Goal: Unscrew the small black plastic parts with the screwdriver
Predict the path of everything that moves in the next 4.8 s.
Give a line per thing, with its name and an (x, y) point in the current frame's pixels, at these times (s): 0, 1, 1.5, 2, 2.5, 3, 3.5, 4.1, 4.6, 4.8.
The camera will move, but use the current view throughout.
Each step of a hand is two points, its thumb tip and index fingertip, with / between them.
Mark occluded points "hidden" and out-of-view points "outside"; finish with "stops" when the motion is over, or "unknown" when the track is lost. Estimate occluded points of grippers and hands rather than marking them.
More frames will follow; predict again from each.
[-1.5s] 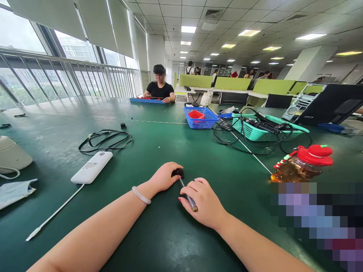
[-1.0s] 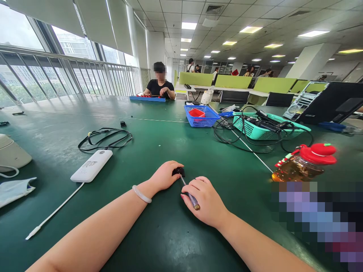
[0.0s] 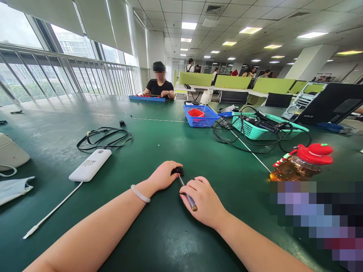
right hand: (184, 193)/(182, 195) (184, 192)/(182, 195) (184, 193)/(181, 194) (185, 193)/(179, 191) (186, 194)/(179, 192) (184, 192)/(179, 189) (187, 190)/(183, 187) (188, 189)/(182, 190) stops

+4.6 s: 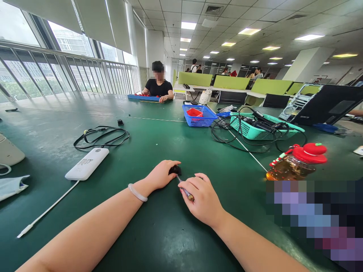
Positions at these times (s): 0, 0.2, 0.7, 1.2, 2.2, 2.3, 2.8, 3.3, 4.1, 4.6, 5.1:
metal screwdriver: (185, 190) (184, 190) (185, 190) (186, 190) (185, 190) (185, 190) (186, 190) (185, 191) (186, 191) (185, 190) (194, 176)
right hand: (185, 188)/(179, 188) (184, 188)/(178, 189) (184, 187)/(178, 187) (184, 187)/(179, 187) (184, 187)/(180, 187) (184, 187)/(179, 187) (184, 188)/(180, 187) (184, 188)/(179, 189) (184, 188)/(179, 189) (184, 188)/(179, 187) (191, 174)/(189, 175)

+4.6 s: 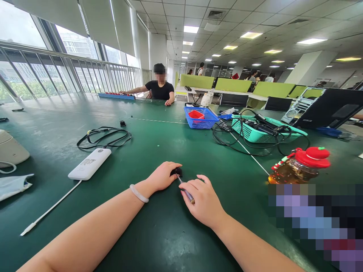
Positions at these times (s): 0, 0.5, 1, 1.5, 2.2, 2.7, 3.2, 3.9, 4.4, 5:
metal screwdriver: (186, 192) (195, 178) (183, 195) (181, 194) (193, 178) (198, 175) (207, 171) (199, 178) (201, 178) (193, 189)
left hand: (176, 175)/(182, 166) (178, 173)/(182, 165) (175, 174)/(182, 165) (176, 174)/(182, 165) (178, 174)/(182, 163) (178, 174)/(182, 164) (178, 175)/(184, 167) (180, 182)/(187, 168) stops
right hand: (185, 190)/(180, 189) (192, 176)/(190, 177) (181, 197)/(176, 196) (180, 198)/(174, 192) (193, 180)/(187, 176) (200, 175)/(194, 173) (208, 169)/(203, 169) (196, 176)/(192, 179) (200, 175)/(195, 178) (191, 188)/(187, 191)

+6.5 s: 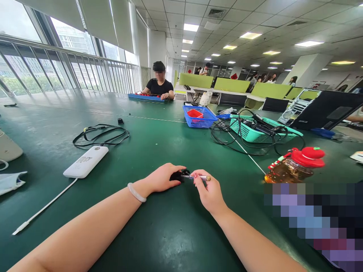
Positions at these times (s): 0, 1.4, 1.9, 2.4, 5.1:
metal screwdriver: (197, 178) (200, 171) (200, 173) (207, 174) (198, 182)
black plastic housing: (176, 177) (177, 177) (174, 172) hidden (67, 212)
small round black plastic insert: (185, 172) (185, 172) (185, 172) (185, 172) (69, 195)
left hand: (180, 183)/(187, 169) (175, 168)/(177, 165) (177, 175)/(180, 171) (183, 183)/(186, 169) (72, 193)/(75, 186)
right hand: (195, 175)/(190, 178) (198, 171)/(194, 169) (200, 171)/(195, 173) (207, 169)/(202, 174) (201, 172)/(196, 181)

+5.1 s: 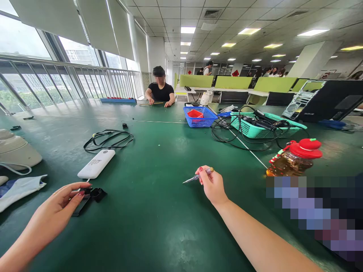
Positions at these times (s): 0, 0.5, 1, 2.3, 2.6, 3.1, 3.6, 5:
metal screwdriver: (198, 177) (198, 176) (198, 176) (198, 177) (197, 176) (197, 177) (196, 179) (193, 191)
black plastic housing: (99, 195) (99, 195) (99, 195) (99, 195) (99, 196) (100, 198) (100, 197) (178, 171)
left hand: (87, 189)/(89, 185) (87, 186)/(94, 183) (88, 198)/(104, 189) (84, 200)/(89, 184) (97, 200)/(104, 189) (98, 203)/(105, 191) (102, 198)/(104, 191) (181, 176)/(185, 169)
right hand: (200, 167)/(196, 176) (200, 167)/(196, 176) (200, 167)/(196, 176) (199, 167)/(196, 176) (199, 167)/(195, 176) (199, 168)/(195, 176) (196, 173)/(194, 182) (184, 186)/(186, 192)

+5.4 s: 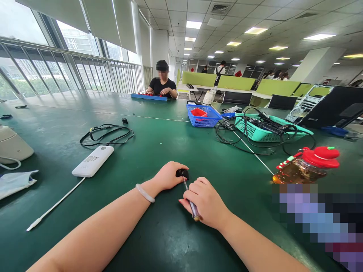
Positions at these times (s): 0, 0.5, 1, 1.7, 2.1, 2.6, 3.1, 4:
metal screwdriver: (192, 202) (195, 198) (193, 201) (193, 199) (195, 194) (198, 191) (205, 181) (210, 176)
left hand: (185, 179)/(189, 170) (184, 178)/(189, 173) (184, 179)/(189, 172) (184, 178)/(189, 171) (184, 178)/(189, 171) (184, 178)/(188, 166) (185, 179)/(189, 160) (186, 180)/(190, 162)
right hand: (183, 197)/(187, 201) (186, 192)/(190, 199) (184, 195)/(188, 200) (183, 196)/(187, 200) (186, 193)/(185, 191) (192, 187)/(188, 189) (200, 177)/(195, 179) (208, 170)/(203, 176)

